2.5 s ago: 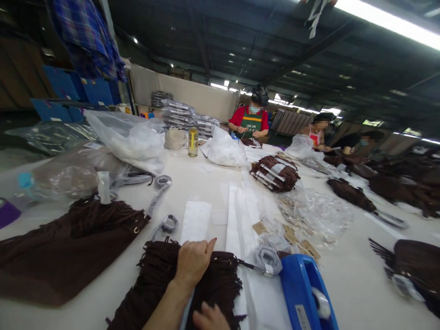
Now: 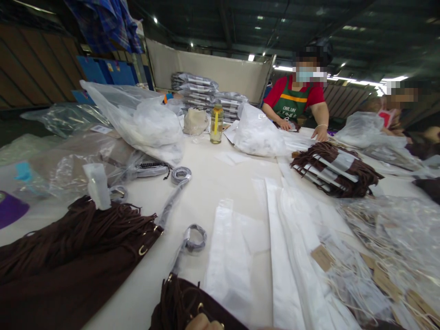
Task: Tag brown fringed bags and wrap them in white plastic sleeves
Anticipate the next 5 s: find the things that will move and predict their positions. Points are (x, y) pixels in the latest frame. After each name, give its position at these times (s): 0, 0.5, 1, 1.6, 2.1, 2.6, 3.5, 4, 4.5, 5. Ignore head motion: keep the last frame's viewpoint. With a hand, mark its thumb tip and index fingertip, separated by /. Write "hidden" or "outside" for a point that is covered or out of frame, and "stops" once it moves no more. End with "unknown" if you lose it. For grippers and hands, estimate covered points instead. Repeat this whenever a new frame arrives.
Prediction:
long white plastic strip: (237, 261) (239, 258) (240, 255) (245, 275) outside hidden hidden hidden hidden hidden

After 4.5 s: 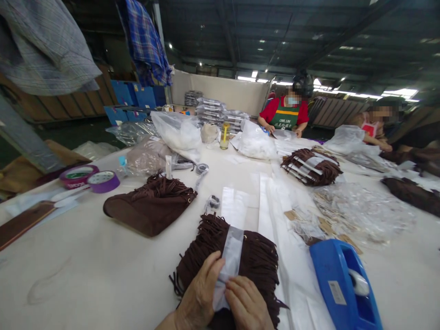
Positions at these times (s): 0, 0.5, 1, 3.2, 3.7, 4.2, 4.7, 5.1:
brown fringed bag: (230, 266) (230, 266) (228, 274) (241, 285) (231, 284) (229, 283) stops
long white plastic strip: (230, 257) (231, 257) (229, 263) (234, 270) (230, 271) (226, 264) (225, 266) (226, 270)
left hand: (215, 281)/(225, 262) (219, 295)/(226, 290) (216, 308)/(219, 302) outside/(232, 316) (212, 320)/(226, 317) (204, 294)/(221, 303) (204, 298)/(221, 310) (211, 322)/(222, 321)
right hand: (235, 301)/(221, 294) (234, 304)/(220, 298) (229, 311)/(220, 307) unknown

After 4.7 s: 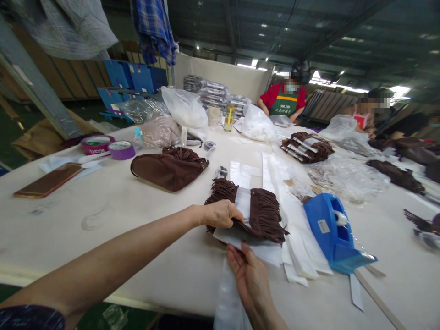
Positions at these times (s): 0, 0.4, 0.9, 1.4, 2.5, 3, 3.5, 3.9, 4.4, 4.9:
long white plastic strip: (243, 203) (243, 207) (243, 207) (242, 207) (244, 197) (252, 169) (253, 163) (245, 209) stops
folded white sheet: (247, 246) (268, 247) (272, 244) hidden (269, 233) stops
left hand: (228, 222)/(241, 230) (234, 237)/(241, 238) (237, 240)/(245, 236) (235, 244)/(244, 237) (237, 249)/(247, 216) (237, 227)/(244, 224) (239, 227)/(243, 223) (241, 247)/(251, 222) (240, 248)/(247, 230) (235, 243)/(248, 236)
right hand: (240, 242)/(242, 245) (237, 242)/(238, 242) (239, 244)/(240, 243) (256, 251)/(250, 244) (255, 201)/(250, 207) (255, 144)/(257, 154) (263, 136)/(260, 145) (253, 234)/(243, 226) (252, 246)/(239, 236) (250, 255)/(238, 244)

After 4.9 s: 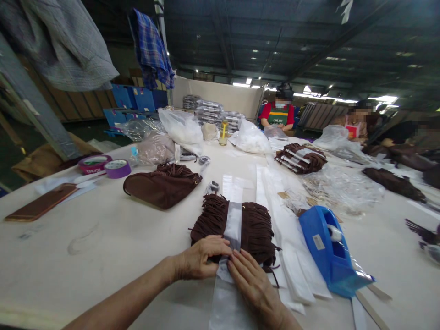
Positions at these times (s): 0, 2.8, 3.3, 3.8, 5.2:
left hand: (223, 264)/(236, 257) (231, 270)/(232, 271) (233, 263)/(235, 263) (233, 264)/(234, 263) (229, 266)/(235, 264)

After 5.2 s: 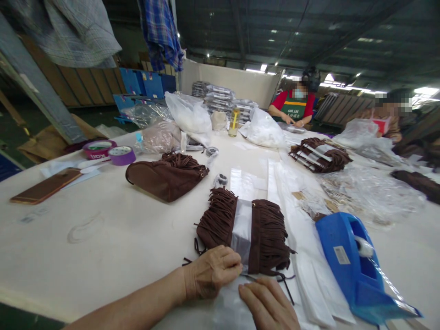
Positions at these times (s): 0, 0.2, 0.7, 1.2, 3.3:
left hand: (235, 274)/(243, 271) (235, 282)/(241, 274) (234, 258)/(241, 247) (238, 268)/(243, 255) (234, 267)/(243, 256)
right hand: (249, 308)/(238, 292) (253, 262)/(241, 257) (247, 242)/(242, 244) (247, 239)/(247, 240) (283, 269)/(285, 284)

